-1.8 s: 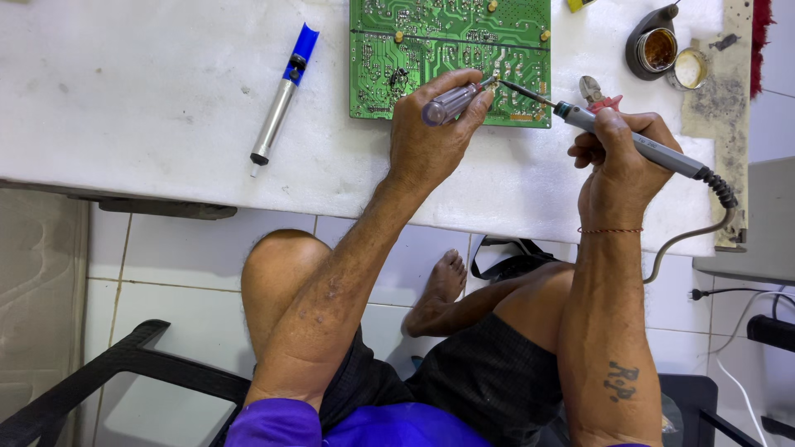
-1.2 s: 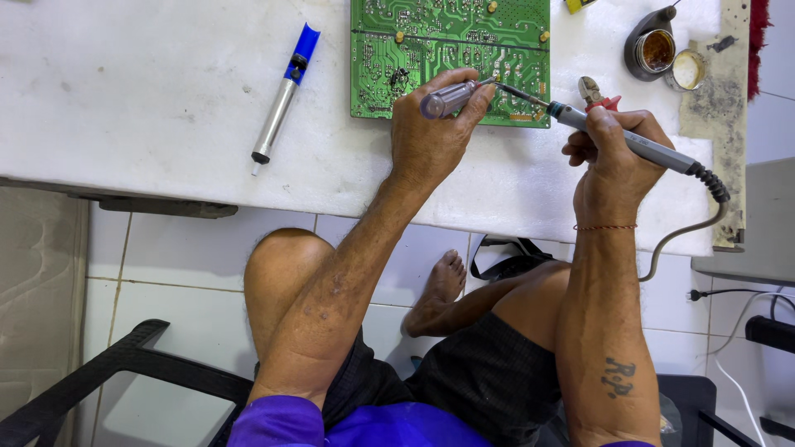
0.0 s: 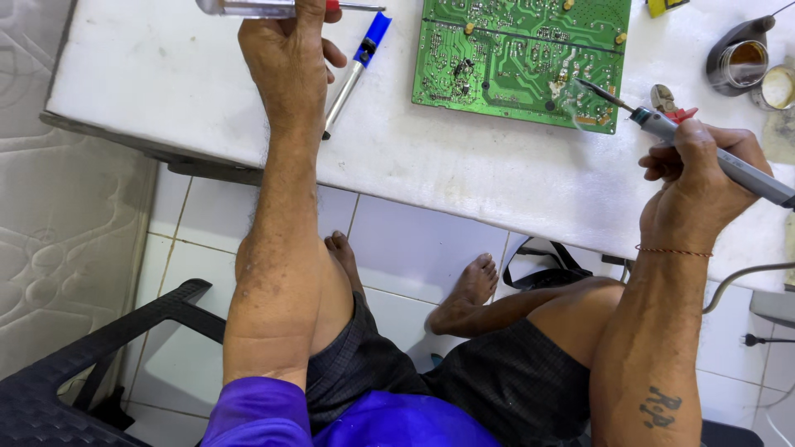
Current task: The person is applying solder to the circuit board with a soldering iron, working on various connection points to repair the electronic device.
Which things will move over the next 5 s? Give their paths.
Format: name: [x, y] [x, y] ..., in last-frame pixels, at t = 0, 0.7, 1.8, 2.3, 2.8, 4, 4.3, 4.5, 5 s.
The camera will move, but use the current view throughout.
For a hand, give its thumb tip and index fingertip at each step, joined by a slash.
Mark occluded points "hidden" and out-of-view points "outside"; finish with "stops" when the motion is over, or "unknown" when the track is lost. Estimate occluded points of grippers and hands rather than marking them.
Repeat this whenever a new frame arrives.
clear-handled screwdriver with red collar: [288, 7] [290, 28] [330, 43] stops
blue and silver desoldering pump: [355, 73] [355, 73] [394, 86] [390, 67] [433, 43] [391, 30] [442, 22] [465, 14] [476, 37]
grey soldering iron: [689, 145] [704, 147] [704, 142] [697, 139] [696, 136] [715, 127] [718, 133] [704, 123] [734, 98]
left hand: outside/[333, 2] [317, 19]/outside [397, 90]/[373, 91] [385, 83]/[375, 89] [418, 16]/[393, 4] [404, 14]/outside [465, 20]/outside [477, 18]/outside [491, 51]/[486, 17]
right hand: [687, 126]/[685, 140] [698, 123]/[700, 148] [704, 115]/[703, 143] [697, 121]/[696, 143] [698, 118]/[697, 138] [715, 111]/[722, 110] [738, 113]/[717, 127] [739, 104]/[709, 124] [728, 94]/[753, 93]

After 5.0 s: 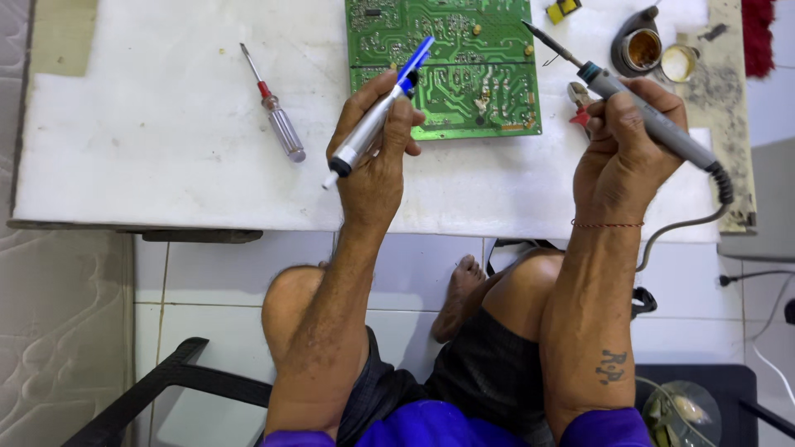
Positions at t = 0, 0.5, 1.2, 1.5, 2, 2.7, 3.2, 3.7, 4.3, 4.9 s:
blue and silver desoldering pump: [380, 109] [404, 116] [433, 106] [442, 126] [459, 121] [446, 137] [438, 144] stops
grey soldering iron: [624, 97] [674, 88] [636, 117] [638, 129] [646, 131] [619, 153] [624, 151] [633, 138] [627, 123] [606, 136]
left hand: [404, 105]/[395, 76] [428, 110]/[428, 105] [460, 95]/[459, 96] [466, 116]/[464, 155] [445, 115]/[513, 128] [485, 135]/[498, 139] [477, 131]/[485, 125] [479, 126]/[479, 119] [476, 122]/[478, 124] [478, 132]/[480, 134]
right hand: [617, 95]/[638, 90] [681, 61]/[693, 97] [643, 103]/[650, 128] [645, 118]/[654, 140] [657, 122]/[662, 133] [620, 136]/[618, 151] [620, 133]/[619, 148] [629, 119]/[628, 132] [635, 108]/[624, 107] [606, 117]/[600, 130]

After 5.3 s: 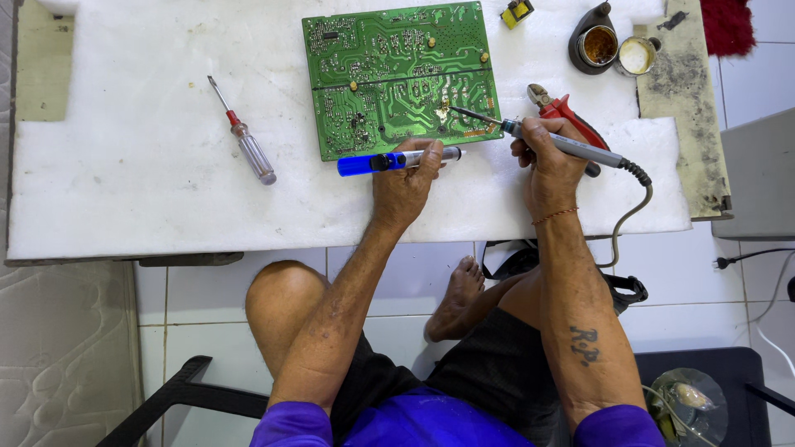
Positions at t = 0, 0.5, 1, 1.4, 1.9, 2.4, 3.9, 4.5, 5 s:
blue and silver desoldering pump: [400, 160] [403, 161] [414, 166] stops
grey soldering iron: [539, 135] [543, 129] [542, 116] stops
left hand: [439, 145]/[440, 145] [442, 149]/[442, 148] [454, 154]/[450, 153] stops
right hand: [527, 116]/[529, 127] [536, 112]/[535, 122] [530, 99]/[538, 114] [526, 102]/[530, 113] [531, 101]/[536, 111] [529, 102]/[533, 111] [534, 102]/[536, 110] [530, 103]/[532, 109] [529, 103]/[530, 107]

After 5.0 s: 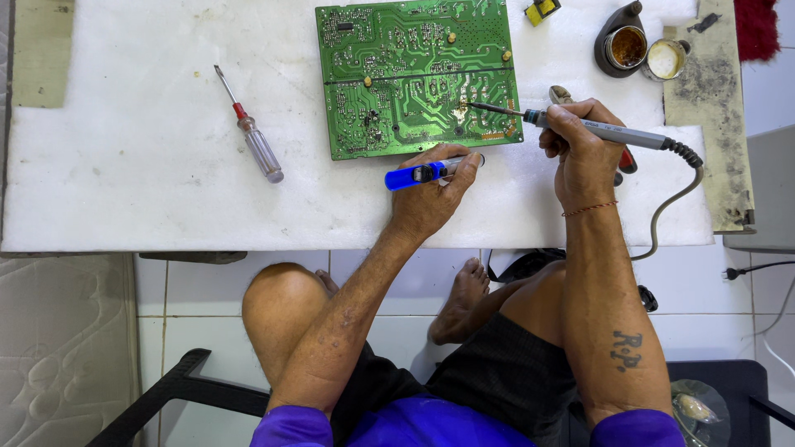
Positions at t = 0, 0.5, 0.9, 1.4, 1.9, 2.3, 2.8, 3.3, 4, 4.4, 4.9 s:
blue and silver desoldering pump: [434, 170] [434, 170] [436, 168] [436, 169] [437, 169] [436, 169] [428, 166] [343, 98] [320, 123] [368, 121] [382, 126]
grey soldering iron: [566, 124] [564, 123] [560, 123] [558, 124] [548, 126] [551, 125] [570, 120] [578, 120] [587, 101] [590, 113] [578, 117]
left hand: [478, 156]/[469, 152] [479, 156]/[469, 153] [482, 159]/[469, 157] [483, 158]/[470, 157] [484, 160]/[470, 157] [483, 159]/[471, 158] [474, 159]/[469, 159] [382, 63]/[395, 55] [364, 96]/[358, 94] [415, 104]/[409, 99] [426, 112]/[418, 111]
right hand: [553, 106]/[553, 111] [550, 107]/[550, 112] [544, 107]/[545, 112] [539, 107]/[542, 114] [527, 109]/[529, 119] [532, 108]/[533, 117] [570, 107]/[562, 109] [572, 108]/[570, 110] [582, 85]/[588, 97] [586, 100]/[592, 117] [570, 103]/[585, 124]

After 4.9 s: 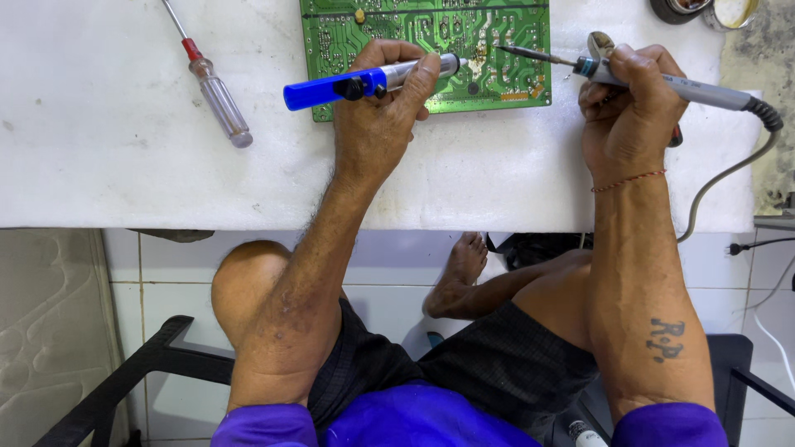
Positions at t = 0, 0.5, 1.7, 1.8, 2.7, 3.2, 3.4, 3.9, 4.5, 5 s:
blue and silver desoldering pump: [376, 81] [375, 76] [411, 96] [411, 97] [417, 97] stops
grey soldering iron: [625, 76] [612, 76] [605, 82] [606, 80] [604, 79] [608, 78] [609, 77] [606, 77] [611, 77] [604, 90]
left hand: [434, 63]/[423, 62] [434, 58]/[423, 58] [459, 74]/[442, 65] [458, 75]/[441, 67] stops
right hand: [617, 57]/[632, 86] [596, 59]/[608, 80] [590, 63]/[605, 90] [591, 62]/[607, 88] [592, 61]/[607, 87] [599, 61]/[615, 87] [598, 61]/[617, 90] [599, 57]/[615, 86] [601, 57]/[617, 86] [591, 74]/[606, 97]

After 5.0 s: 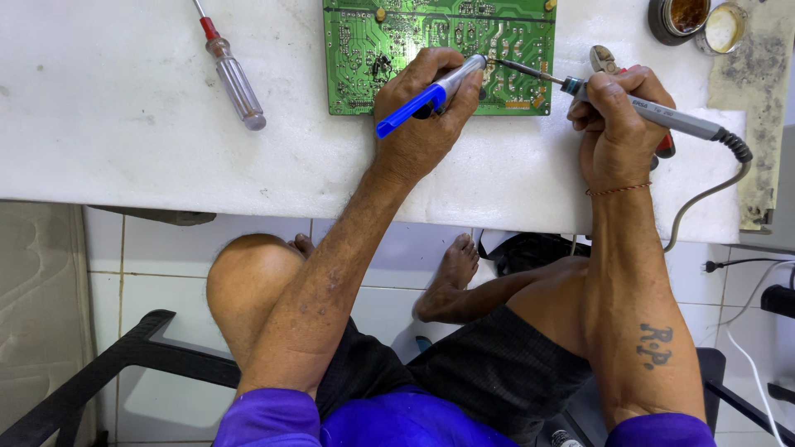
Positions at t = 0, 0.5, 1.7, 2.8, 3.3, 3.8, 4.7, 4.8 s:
grey soldering iron: [607, 98] [571, 140] [510, 160] stops
right hand: [596, 82]/[610, 105] [560, 117]/[568, 128] [498, 155]/[511, 155] [496, 152]/[508, 149] [497, 152]/[510, 151] [497, 150]/[511, 146] stops

